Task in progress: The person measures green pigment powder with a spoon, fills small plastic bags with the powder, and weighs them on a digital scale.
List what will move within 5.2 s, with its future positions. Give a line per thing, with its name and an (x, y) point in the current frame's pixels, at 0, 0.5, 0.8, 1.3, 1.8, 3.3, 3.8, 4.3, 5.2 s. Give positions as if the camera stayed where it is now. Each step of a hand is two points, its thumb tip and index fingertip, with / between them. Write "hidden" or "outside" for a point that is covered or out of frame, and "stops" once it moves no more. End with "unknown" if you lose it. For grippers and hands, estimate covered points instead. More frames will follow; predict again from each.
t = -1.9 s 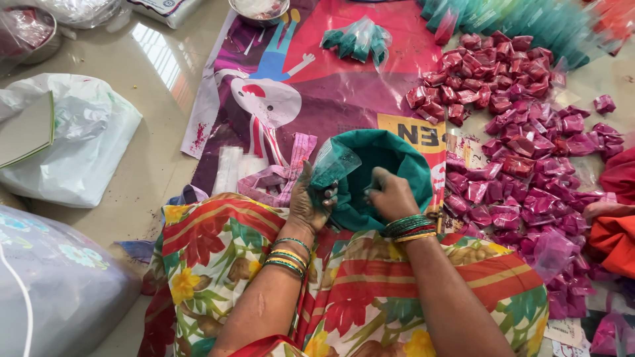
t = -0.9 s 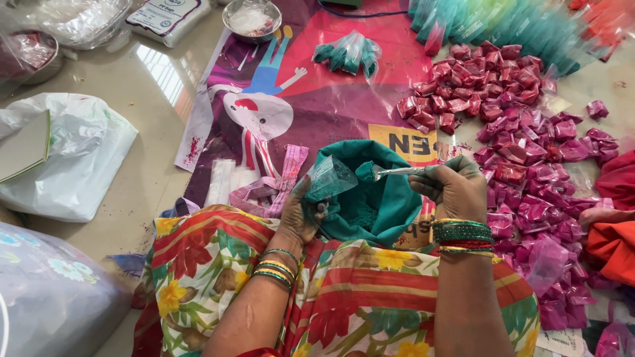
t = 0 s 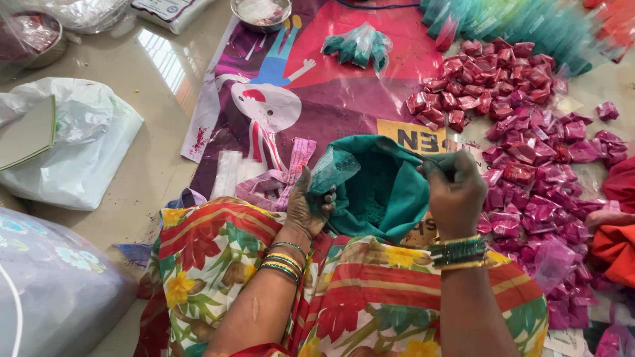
metal spoon: (405, 153) (386, 181) (378, 193) (400, 180) (384, 168) hidden hidden hidden hidden
small clear bag of green powder: (332, 172) (335, 173) (334, 173) (336, 175) (342, 174) (364, 187) (378, 171) (375, 177) (377, 182)
left hand: (303, 166)/(327, 173) (304, 167)/(327, 175) (304, 168)/(327, 175) (309, 170)/(329, 178) (321, 171)/(333, 177) (337, 171)/(363, 188) (355, 194)/(359, 179) (352, 189)/(350, 184) (344, 181)/(343, 180)
right hand: (430, 165)/(433, 168) (363, 193)/(363, 177) (391, 185)/(397, 185) (442, 170)/(449, 172) (403, 164)/(408, 165) (388, 184)/(392, 177) (399, 171)/(396, 173) (386, 200)/(383, 180) (402, 194)/(392, 190)

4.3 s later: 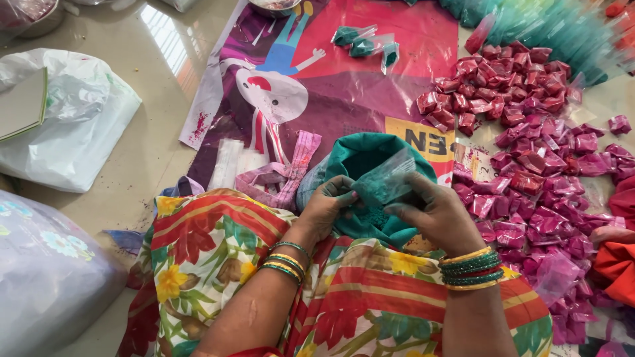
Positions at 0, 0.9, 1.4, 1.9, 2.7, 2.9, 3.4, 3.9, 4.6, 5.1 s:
small clear bag of green powder: (383, 181) (357, 200) (363, 213) (385, 213) (363, 172) (363, 165) (401, 202) (413, 121) (411, 10) outside
left hand: (356, 191)/(355, 187) (349, 184)/(348, 182) (356, 189)/(355, 188) (363, 213)/(375, 191) (337, 183)/(352, 177) (341, 183)/(352, 173) (359, 200)/(362, 188) (318, 161)/(313, 146) (272, 151)/(264, 143) (273, 154)/(268, 148)
right hand: (394, 208)/(393, 186) (413, 203)/(402, 198) (414, 190)/(418, 176) (411, 190)/(402, 182) (405, 187)/(404, 167) (403, 184)/(407, 160) (393, 183)/(396, 187) (448, 170)/(451, 145) (427, 61)/(426, 53) (388, 65)/(400, 59)

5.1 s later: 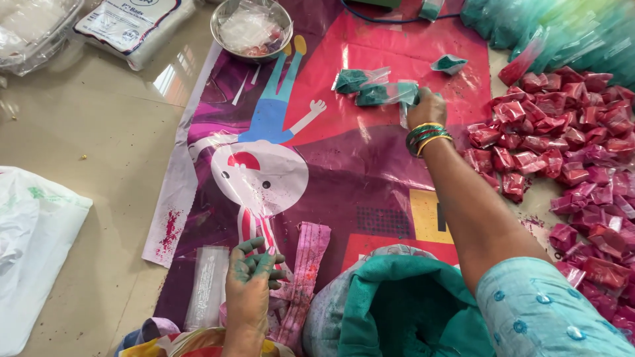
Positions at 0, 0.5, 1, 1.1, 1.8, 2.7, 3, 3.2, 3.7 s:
small clear bag of green powder: (408, 97) (464, 55) (446, 58) (446, 58) hidden hidden hidden hidden hidden
pair of small green powder packets: (365, 88) (365, 88) (365, 88) (355, 78) (388, 28) hidden hidden hidden hidden
left hand: (270, 254)/(262, 241) (273, 260)/(266, 248) (273, 262)/(267, 250) (274, 262)/(268, 250) (278, 258)/(277, 251) (339, 256)/(325, 210) (314, 312)/(304, 276) outside outside
right hand: (406, 98)/(421, 89) (484, 31)/(490, 24) (395, 57)/(416, 62) (381, 49)/(402, 61) (419, 17)/(429, 10) outside unknown

